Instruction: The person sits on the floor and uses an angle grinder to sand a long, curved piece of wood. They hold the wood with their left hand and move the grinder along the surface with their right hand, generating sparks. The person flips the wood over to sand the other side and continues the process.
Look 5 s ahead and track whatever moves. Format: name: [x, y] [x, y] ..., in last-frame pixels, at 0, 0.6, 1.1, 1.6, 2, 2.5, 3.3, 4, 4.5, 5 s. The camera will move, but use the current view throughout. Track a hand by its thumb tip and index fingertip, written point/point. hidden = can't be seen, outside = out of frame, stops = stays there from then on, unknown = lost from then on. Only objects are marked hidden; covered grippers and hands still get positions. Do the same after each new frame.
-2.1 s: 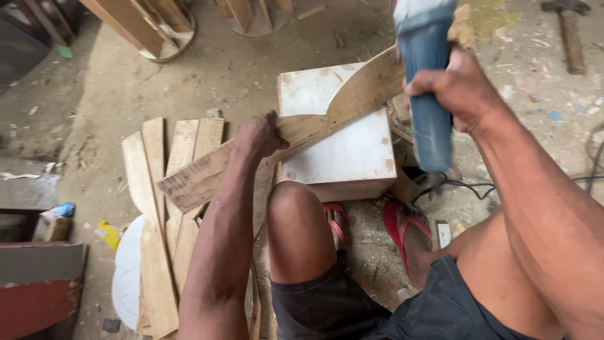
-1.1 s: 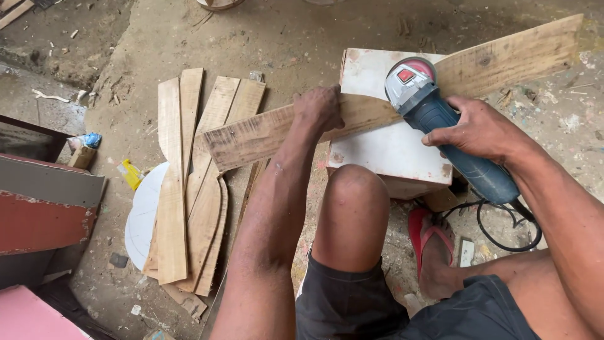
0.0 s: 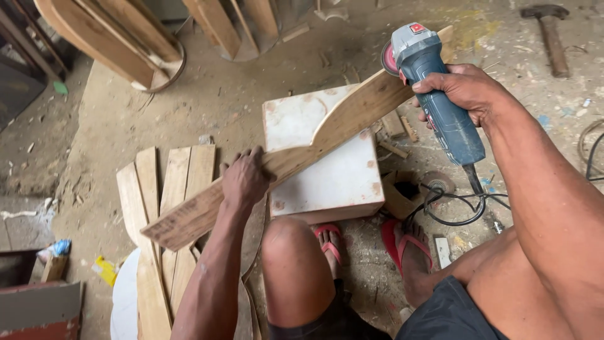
blue angle grinder: [436, 93] [502, 63] [435, 115] [349, 160] [342, 169] [377, 152] [464, 87] [484, 43] [441, 81] [366, 147]
left hand: [273, 174]/[259, 161] [271, 178]/[260, 168] [288, 178]/[286, 173] [297, 172]/[292, 176] [297, 172]/[291, 170] [295, 176]/[291, 158] [291, 186]/[293, 164] [295, 193]/[291, 166] [292, 187]/[295, 164] [292, 183]/[290, 162]
right hand: [423, 89]/[419, 84] [491, 53]/[498, 56] [421, 127]/[435, 91] [342, 177]/[339, 152] [333, 183]/[328, 158] [365, 159]/[365, 138] [451, 83]/[443, 75] [476, 34]/[468, 39] [427, 74]/[427, 69] [351, 146]/[353, 135]

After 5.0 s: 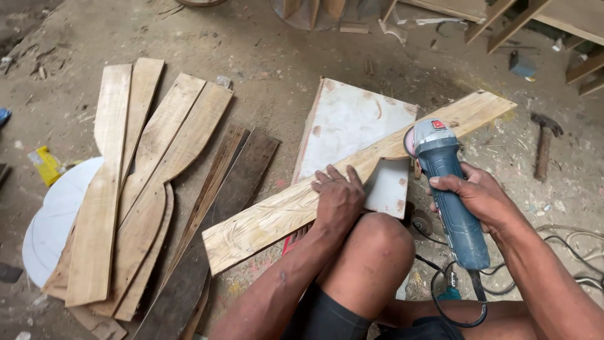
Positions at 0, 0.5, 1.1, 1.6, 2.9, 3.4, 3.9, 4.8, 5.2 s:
blue angle grinder: [449, 192] [423, 196] [566, 211] outside hidden [525, 226] [444, 197] [474, 189] [482, 189]
long curved wooden plank: [370, 159] [361, 163] [370, 169] [355, 175] [366, 137] [349, 151] [363, 154] [367, 156] [369, 157]
left hand: [343, 184]/[351, 164] [341, 184]/[348, 163] [369, 204]/[350, 176] [371, 171]/[360, 160] [354, 159]/[355, 167] [310, 167]/[293, 146] [318, 159]/[311, 128] [325, 145]/[323, 146] [331, 149]/[328, 149]
right hand: [439, 184]/[436, 173] [414, 192]/[413, 178] [583, 198]/[562, 186] outside unknown

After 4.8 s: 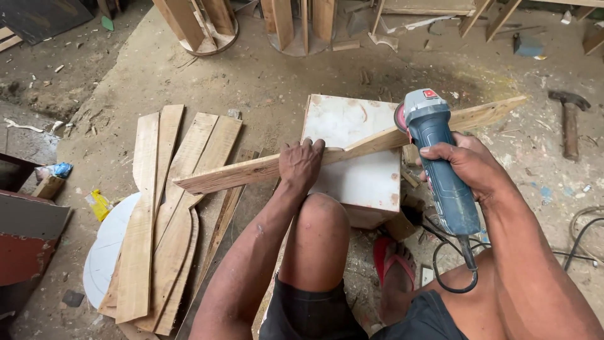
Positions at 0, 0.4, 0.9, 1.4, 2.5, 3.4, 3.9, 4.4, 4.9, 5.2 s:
blue angle grinder: [440, 159] [451, 158] [447, 165] [449, 160] [450, 165] [456, 166] [449, 169] [451, 168] [477, 157] [540, 157]
left hand: [311, 148]/[309, 150] [315, 151]/[313, 152] [314, 153]/[313, 154] [318, 153]/[315, 154] [317, 154]/[315, 154] [314, 166]/[315, 158] [317, 168]/[316, 159] [319, 168]/[318, 161] [316, 169]/[313, 156] [310, 168]/[309, 151]
right hand: [430, 152]/[427, 146] [439, 153]/[436, 146] [434, 158]/[431, 146] [437, 157]/[434, 147] [437, 164]/[436, 154] [438, 163]/[443, 157] [439, 163]/[443, 159] [441, 162]/[442, 158] [468, 148]/[467, 151] [537, 147]/[525, 133]

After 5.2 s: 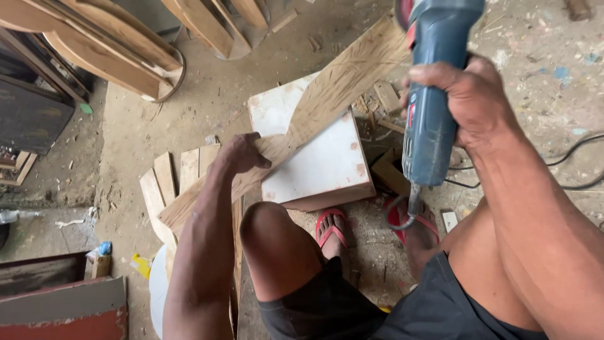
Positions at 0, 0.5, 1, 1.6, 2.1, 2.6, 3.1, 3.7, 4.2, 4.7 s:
blue angle grinder: [435, 80] [377, 116] [356, 114] [352, 116] [353, 107] [349, 119] [365, 104] [420, 89] [360, 107] [336, 118]
left hand: [267, 170]/[261, 154] [265, 166]/[256, 153] [264, 152]/[265, 150] [268, 147]/[268, 146] [268, 149]/[268, 148] [268, 150]/[268, 149] [264, 155]/[265, 151] [269, 168]/[260, 145] [265, 162]/[257, 143] [264, 143]/[264, 148]
right hand: [418, 76]/[416, 59] [364, 117]/[360, 109] [340, 115]/[344, 107] [328, 112]/[342, 100] [332, 108]/[344, 101] [330, 122]/[339, 108] [344, 107]/[356, 92] [405, 79]/[402, 74] [345, 107]/[347, 98] [316, 125]/[324, 107]

